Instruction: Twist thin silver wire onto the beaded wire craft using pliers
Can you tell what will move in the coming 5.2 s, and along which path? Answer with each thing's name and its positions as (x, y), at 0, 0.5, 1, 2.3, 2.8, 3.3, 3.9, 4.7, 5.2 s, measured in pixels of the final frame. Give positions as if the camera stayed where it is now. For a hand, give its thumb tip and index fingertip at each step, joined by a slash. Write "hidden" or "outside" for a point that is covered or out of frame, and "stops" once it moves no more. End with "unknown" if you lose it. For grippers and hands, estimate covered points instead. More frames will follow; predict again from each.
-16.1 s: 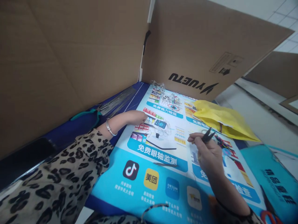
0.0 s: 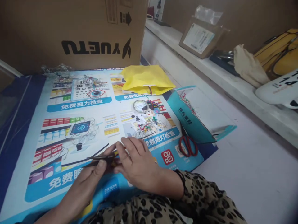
yellow-handled needle-nose pliers: (109, 158) (110, 156) (119, 161) (169, 121) (164, 123) (157, 118) (111, 123) (102, 110) (106, 122)
beaded silver wire craft: (88, 134) (88, 134) (88, 134) (88, 134) (88, 134) (88, 134) (106, 134) (87, 119) (83, 123)
left hand: (106, 156)/(114, 145) (107, 153)/(117, 145) (119, 167)/(123, 155) (116, 172)/(127, 158) (111, 163)/(120, 152) (110, 152)/(116, 145) (97, 134)/(100, 135) (66, 116)/(71, 117) (52, 116)/(62, 115)
right hand: (114, 171)/(116, 147) (119, 162)/(111, 148) (131, 158)/(123, 151) (163, 121)/(166, 124) (157, 123)/(162, 126) (150, 122)/(151, 123) (104, 131)/(107, 133) (87, 111)/(95, 115) (95, 123)/(103, 124)

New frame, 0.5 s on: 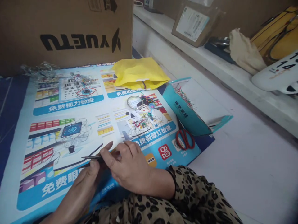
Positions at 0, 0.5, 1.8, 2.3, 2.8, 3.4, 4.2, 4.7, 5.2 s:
yellow-handled needle-nose pliers: (103, 157) (111, 162) (165, 116) (159, 118) (151, 113) (101, 123) (90, 110) (97, 122) (74, 122)
beaded silver wire craft: (79, 137) (79, 137) (79, 137) (79, 137) (79, 137) (99, 134) (77, 120) (73, 125) (77, 128)
left hand: (98, 155)/(110, 145) (111, 169)/(117, 155) (110, 173)/(121, 157) (102, 165)/(113, 152) (102, 153)/(109, 145) (86, 136)/(91, 136) (48, 119)/(56, 120) (32, 120)/(45, 119) (45, 123)/(58, 122)
right hand: (114, 163)/(103, 149) (125, 158)/(114, 152) (158, 116)/(161, 119) (152, 119)/(157, 121) (144, 118)/(145, 120) (94, 132)/(98, 133) (73, 112)/(84, 115) (85, 124)/(95, 124) (54, 127)/(65, 131)

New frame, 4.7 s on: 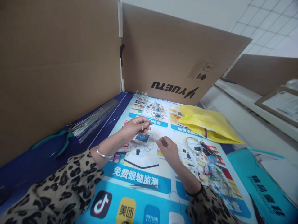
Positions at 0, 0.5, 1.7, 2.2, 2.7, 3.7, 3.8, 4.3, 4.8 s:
yellow-handled needle-nose pliers: (164, 143) (164, 136) (161, 140) (170, 128) (160, 132) (158, 134) (158, 134) (155, 135) (154, 136)
left hand: (150, 124)/(151, 125) (154, 128)/(158, 131) (153, 130)/(153, 134) (152, 126)/(149, 129) (149, 121)/(148, 124) (149, 127)/(151, 129) (149, 127)/(151, 129) (149, 128)/(153, 125) (147, 128)/(152, 127)
right hand: (158, 139)/(160, 143) (154, 133)/(152, 138) (152, 136)/(153, 141) (165, 126)/(165, 130) (159, 132)/(156, 138) (157, 134)/(154, 142) (157, 134)/(154, 143) (154, 136)/(153, 145) (154, 137)/(152, 146)

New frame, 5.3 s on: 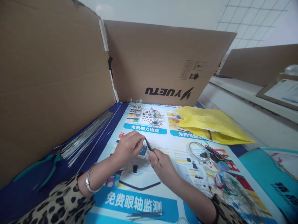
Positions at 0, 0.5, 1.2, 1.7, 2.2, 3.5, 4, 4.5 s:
yellow-handled needle-nose pliers: (151, 149) (151, 150) (152, 150) (152, 149) (154, 149) (152, 151) (151, 154) (148, 159)
beaded silver wire craft: (143, 147) (140, 146) (141, 147) (143, 148) (142, 145) (142, 146) (141, 149) (137, 151)
left hand: (141, 139)/(145, 142) (142, 138)/(144, 144) (141, 144)/(141, 149) (141, 145)/(142, 150) (142, 139)/(143, 145) (139, 140)/(142, 143) (137, 141)/(141, 145) (138, 138)/(139, 143)
right hand: (149, 151)/(151, 161) (150, 153)/(155, 161) (151, 152)/(156, 160) (150, 152)/(156, 160) (152, 152)/(154, 155) (150, 153)/(152, 157) (149, 156)/(152, 161) (145, 161)/(152, 169)

